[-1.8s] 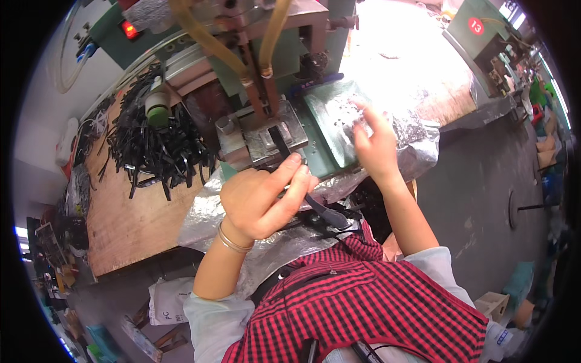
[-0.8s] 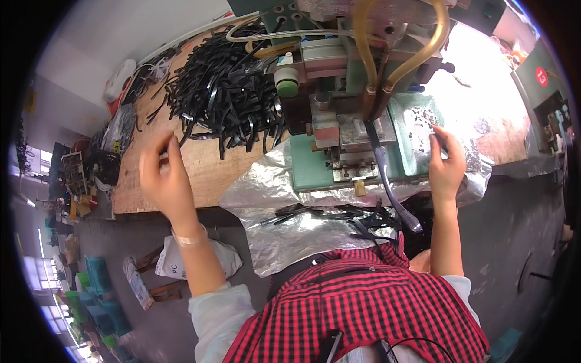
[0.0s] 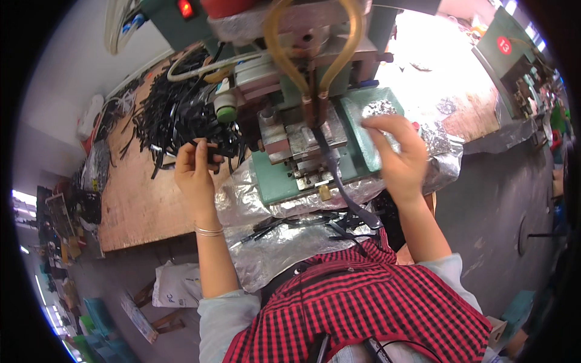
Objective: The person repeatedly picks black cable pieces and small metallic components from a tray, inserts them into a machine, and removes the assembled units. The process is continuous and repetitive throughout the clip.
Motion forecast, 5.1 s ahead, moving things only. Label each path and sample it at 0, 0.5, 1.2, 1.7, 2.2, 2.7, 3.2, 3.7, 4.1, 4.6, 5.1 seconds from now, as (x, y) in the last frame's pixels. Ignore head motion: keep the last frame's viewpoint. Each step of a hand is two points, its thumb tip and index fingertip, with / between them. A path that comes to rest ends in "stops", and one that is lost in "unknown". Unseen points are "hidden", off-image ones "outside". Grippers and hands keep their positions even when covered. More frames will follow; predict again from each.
black eyeglass temple arm: (209, 151) (196, 167) (341, 191) (336, 183) (336, 183) (336, 183) (336, 183) hidden hidden hidden hidden
black eyeglass temple arm: hidden hidden hidden hidden hidden hidden (176, 167) (231, 173) (333, 185) (350, 179) (350, 179)
left hand: (202, 144)/(204, 145) (202, 163)/(205, 160) (341, 179)/(340, 174) (252, 159)/(233, 145) (220, 145)/(210, 141) (172, 163)/(172, 151) (177, 158)/(175, 162) (283, 174)/(275, 160) (337, 170)/(338, 166) (322, 201)/(328, 187) (169, 168)/(172, 160)
right hand: (372, 131)/(366, 122) (318, 123)/(328, 88) (394, 142)/(393, 135) (391, 134)/(392, 132) (379, 121)/(378, 114) (402, 150)/(402, 142) (322, 122)/(332, 95) (380, 129)/(379, 115) (401, 115)/(401, 102) (387, 139)/(390, 138) (379, 122)/(376, 116)

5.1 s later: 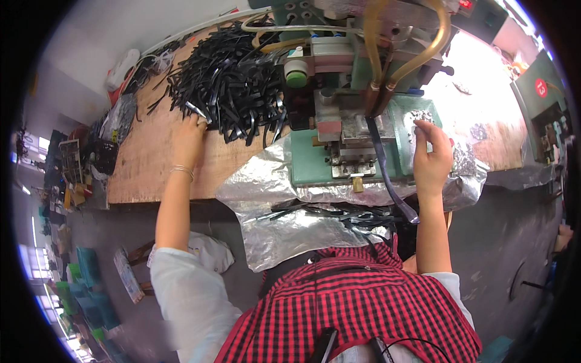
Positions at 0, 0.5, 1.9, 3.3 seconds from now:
black eyeglass temple arm: (198, 113) (210, 132) (359, 187) (386, 181)
left hand: (199, 131)/(204, 124) (197, 122)/(194, 114) (380, 174)/(383, 167) (206, 151)/(202, 154)
right hand: (420, 131)/(419, 125) (451, 176)/(452, 170) (427, 156)/(428, 147) (440, 163)/(442, 157)

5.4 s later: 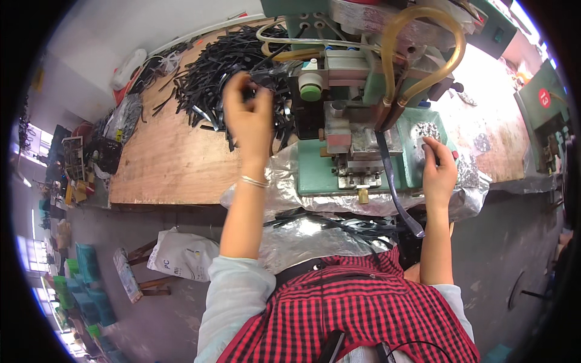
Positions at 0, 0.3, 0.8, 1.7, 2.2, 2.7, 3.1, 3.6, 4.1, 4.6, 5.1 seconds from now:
black eyeglass temple arm: hidden hidden (257, 127) (392, 194) (393, 188) (393, 188) (393, 188) (393, 188) hidden hidden hidden
black eyeglass temple arm: hidden hidden hidden hidden hidden hidden hidden (251, 115) (264, 67) (383, 183) (379, 184)
left hand: (272, 94)/(248, 78) (240, 108)/(227, 116) (250, 114)/(251, 110) (391, 180)/(397, 176) (363, 182)/(365, 172) (300, 135)/(293, 126) (237, 125)/(234, 121) (255, 116)/(253, 111) (281, 70)/(280, 58) (385, 194)/(397, 193) (383, 196)/(394, 193)
right hand: (428, 148)/(428, 140) (421, 140)/(422, 134) (419, 148)/(420, 138) (441, 132)/(451, 114) (419, 147)/(423, 146) (425, 144)/(425, 138) (423, 146)/(424, 140) (420, 141)/(420, 134) (383, 128)/(400, 96) (420, 152)/(415, 140) (435, 153)/(437, 146)

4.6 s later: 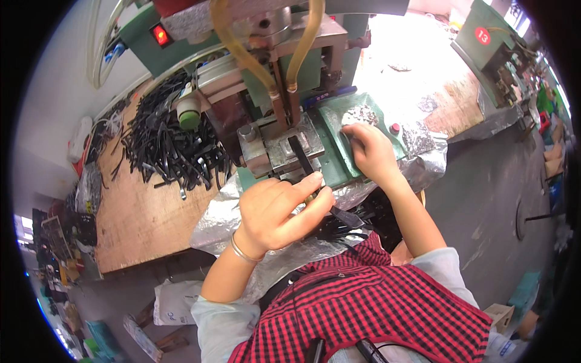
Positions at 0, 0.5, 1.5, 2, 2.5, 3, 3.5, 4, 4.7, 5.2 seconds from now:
black eyeglass temple arm: hidden hidden hidden (187, 157) (215, 206) (317, 194) (316, 190) (316, 190) (316, 190) hidden
black eyeglass temple arm: hidden hidden hidden hidden hidden hidden hidden hidden (199, 166) (208, 213)
left hand: (319, 197)/(327, 192) (320, 198)/(325, 193) (177, 163)/(183, 156) (196, 152)/(196, 155) (229, 182)/(220, 176) (317, 183)/(321, 181) (300, 230)/(298, 218) (185, 158)/(182, 157) (206, 162)/(205, 161) (210, 201)/(203, 195)
right hand: (355, 138)/(346, 128) (372, 132)/(372, 125) (356, 130)/(356, 123) (347, 138)/(346, 130) (296, 145)/(303, 105) (382, 119)/(383, 109) (374, 121)/(377, 120) (369, 127)/(368, 121) (311, 123)/(310, 112) (299, 150)/(309, 106)

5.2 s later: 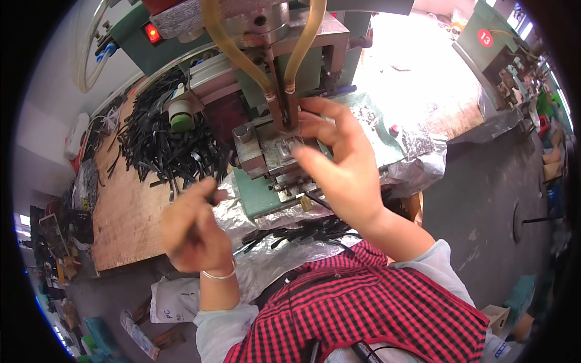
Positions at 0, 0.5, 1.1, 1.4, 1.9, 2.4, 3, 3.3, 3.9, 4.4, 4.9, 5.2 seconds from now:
black eyeglass temple arm: (202, 216) (315, 197) (312, 194) (312, 194) (312, 194) (312, 194) hidden hidden hidden hidden hidden hidden
black eyeglass temple arm: hidden hidden hidden hidden (188, 192) (199, 168) (302, 200) (318, 195) (313, 192) stops
left hand: (204, 203)/(197, 196) (316, 190)/(319, 188) (320, 209)/(316, 192) (146, 198)/(142, 195) (182, 179)/(179, 186) (195, 163)/(191, 163) (303, 197)/(299, 195) (320, 187)/(316, 189) (183, 230)/(176, 222) (184, 198)/(179, 199) (179, 193)/(178, 191) (173, 175)/(177, 174)
right hand: (297, 150)/(308, 104) (385, 123)/(382, 103) (366, 140)/(370, 138) (370, 136)/(371, 132) (395, 151)/(395, 146) (305, 130)/(309, 113) (316, 141)/(317, 96) (390, 119)/(395, 103) (377, 146)/(382, 145) (368, 131)/(367, 124) (352, 131)/(352, 123) (348, 125)/(351, 118)

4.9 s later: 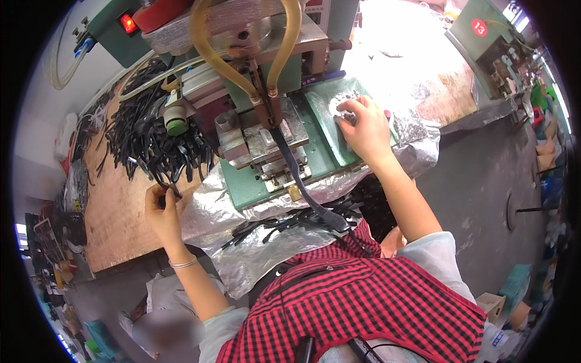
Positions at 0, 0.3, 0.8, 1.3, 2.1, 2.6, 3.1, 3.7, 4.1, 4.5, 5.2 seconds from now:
black eyeglass temple arm: (168, 184) (163, 171) (143, 124) (304, 185) (299, 184) (299, 184) (299, 184) (298, 181) hidden hidden hidden
black eyeglass temple arm: hidden hidden hidden hidden hidden hidden (161, 169) (166, 163) (303, 185) (300, 186) (322, 172)
left hand: (168, 188)/(166, 186) (160, 169)/(164, 169) (155, 119)/(154, 114) (300, 179)/(307, 175) outside (176, 197)/(178, 188) (165, 165)/(162, 164) (168, 157)/(171, 156) (307, 179)/(304, 174) (306, 173)/(304, 169) (143, 155)/(141, 150)
right hand: (342, 119)/(342, 111) (338, 113)/(341, 106) (272, 125)/(290, 91) (349, 127)/(346, 114) (352, 124)/(357, 124) (359, 125)/(358, 117) (389, 140)/(389, 134) (279, 121)/(289, 94) (314, 116)/(314, 76) (359, 133)/(361, 128) (360, 117)/(360, 111)

